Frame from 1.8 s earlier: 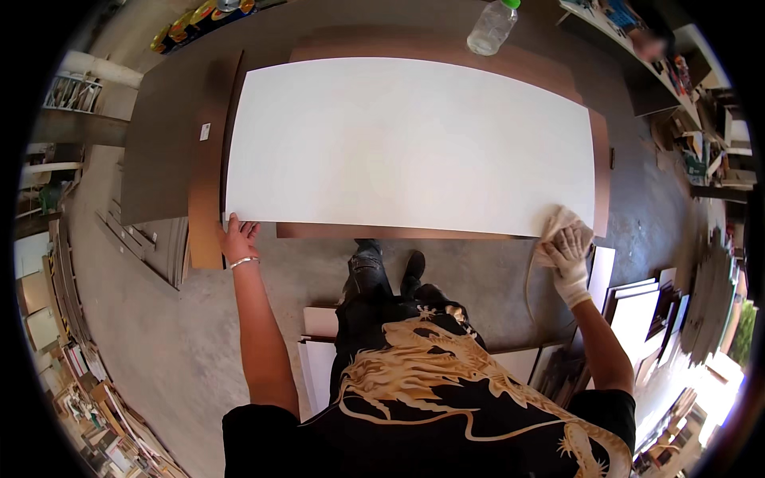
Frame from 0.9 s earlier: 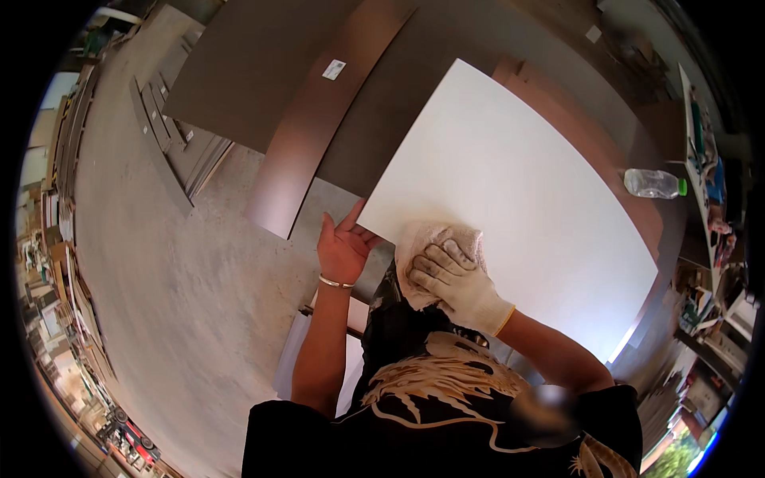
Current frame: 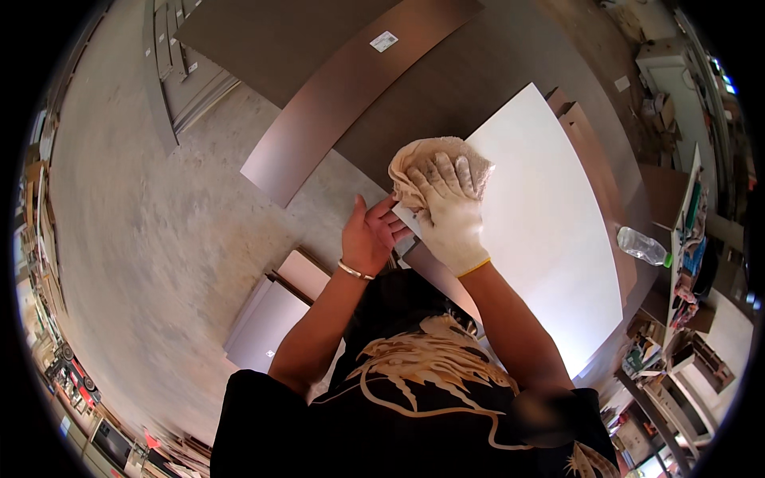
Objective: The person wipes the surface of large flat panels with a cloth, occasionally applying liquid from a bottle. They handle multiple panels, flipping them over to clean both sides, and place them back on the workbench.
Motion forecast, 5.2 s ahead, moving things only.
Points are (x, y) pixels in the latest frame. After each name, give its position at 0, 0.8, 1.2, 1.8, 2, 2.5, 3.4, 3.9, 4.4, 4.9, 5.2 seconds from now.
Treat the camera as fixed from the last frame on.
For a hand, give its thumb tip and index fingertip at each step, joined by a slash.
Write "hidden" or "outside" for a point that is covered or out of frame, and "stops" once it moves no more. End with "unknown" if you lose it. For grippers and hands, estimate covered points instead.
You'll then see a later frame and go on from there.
large white panel: (532, 233) (521, 225) (514, 225) (514, 255) (514, 255) (514, 255) (514, 255) (514, 255) (522, 220) stops
beige wiping cloth: (438, 172) (438, 160) (529, 99) (589, 279) (590, 324) (586, 316) (533, 158) (587, 179) (452, 159) (482, 119) (474, 123)
clear bottle with green cap: (644, 247) (644, 247) (644, 247) (644, 247) (644, 247) (643, 263) (525, 120) (397, 100) (404, 98) stops
left hand: (355, 196)/(401, 196) (364, 201)/(387, 191) (383, 205)/(392, 197) (573, 180)/(588, 162) (616, 233)/(636, 203) (627, 241)/(639, 235) (445, 97)/(460, 75) (399, 115)/(378, 91) (402, 224)/(400, 206) stops
right hand: (420, 215)/(412, 177) (439, 180)/(436, 152) (510, 116)/(519, 87) (573, 281)/(587, 271) (579, 321)/(590, 316) (582, 317)/(584, 308) (578, 181)/(549, 140) (610, 198)/(590, 168) (455, 168)/(449, 138) (479, 138)/(480, 113) (488, 121)/(488, 97)

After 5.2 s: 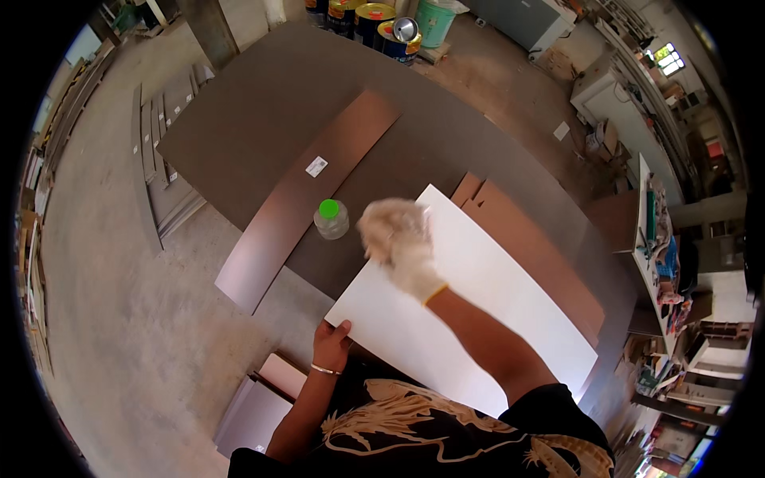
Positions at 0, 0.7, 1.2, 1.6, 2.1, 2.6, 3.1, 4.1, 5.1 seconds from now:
large white panel: (464, 301) (480, 297) (478, 297) (471, 296) (477, 302) (472, 308) (477, 309) (463, 303) (463, 303)
beige wiping cloth: (392, 229) (351, 283) (359, 288) (364, 335) (341, 320) (402, 229) (446, 395) (500, 401) (587, 352)
left hand: (348, 322)/(344, 309) (354, 325)/(350, 308) (308, 320)/(345, 302) (307, 320)/(343, 301) (313, 316)/(344, 298) (305, 310)/(347, 296) (331, 305)/(343, 290) (463, 332)/(483, 316) (466, 352)/(483, 331)
right hand: (404, 224)/(401, 203) (355, 300)/(342, 278) (370, 308)/(353, 289) (372, 363)/(350, 346) (354, 349)/(334, 330) (400, 253)/(394, 234) (439, 415)/(433, 401) (485, 411)/(502, 399) (575, 353)/(583, 340)

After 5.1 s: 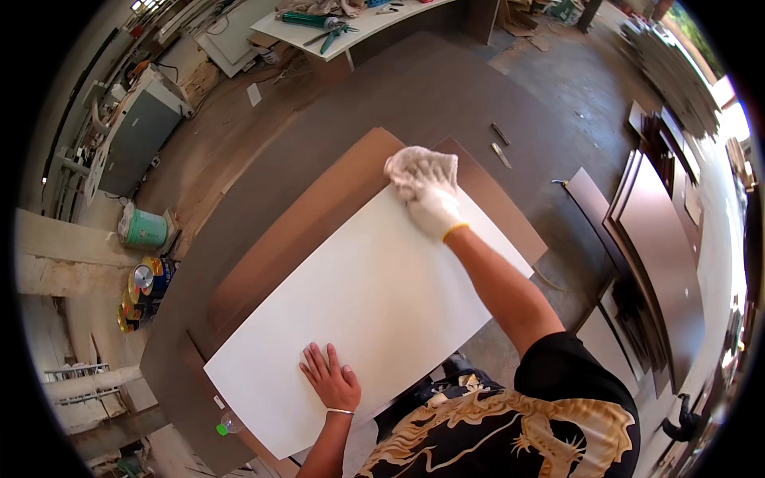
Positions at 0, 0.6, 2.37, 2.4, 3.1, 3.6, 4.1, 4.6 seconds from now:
beige wiping cloth: (421, 171) (519, 269) (222, 340) (218, 343) (335, 225) (506, 234) (514, 235) (451, 351)
right hand: (412, 196)/(400, 176) (492, 296)/(503, 267) (233, 355)/(222, 345) (231, 359)/(219, 350) (346, 244)/(328, 230) (499, 257)/(491, 234) (511, 247)/(499, 226) (460, 377)/(439, 369)

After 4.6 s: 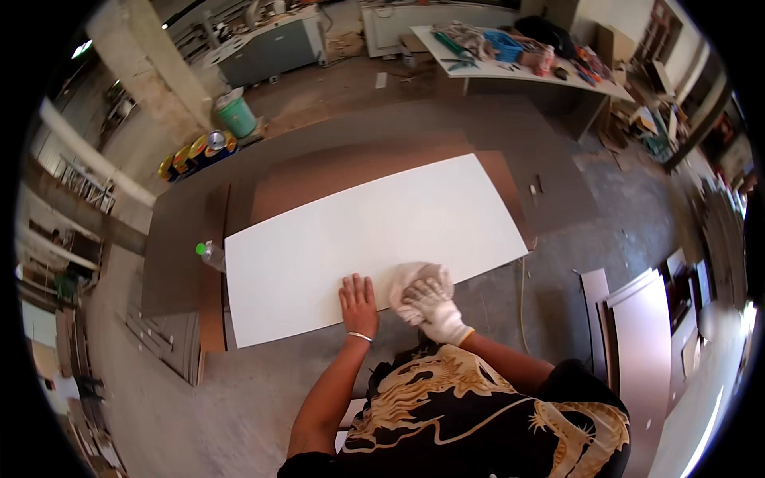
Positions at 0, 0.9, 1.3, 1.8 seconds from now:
large white panel: (371, 239) (361, 257) (379, 274) (380, 284)
beige wiping cloth: (420, 289) (539, 222) (414, 286) (451, 158)
left hand: (364, 301)/(362, 280) (338, 324)/(344, 293) (377, 339)/(371, 311) (395, 339)/(386, 315)
right hand: (414, 319)/(402, 299) (557, 222)/(551, 217) (437, 301)/(418, 297) (459, 173)/(441, 161)

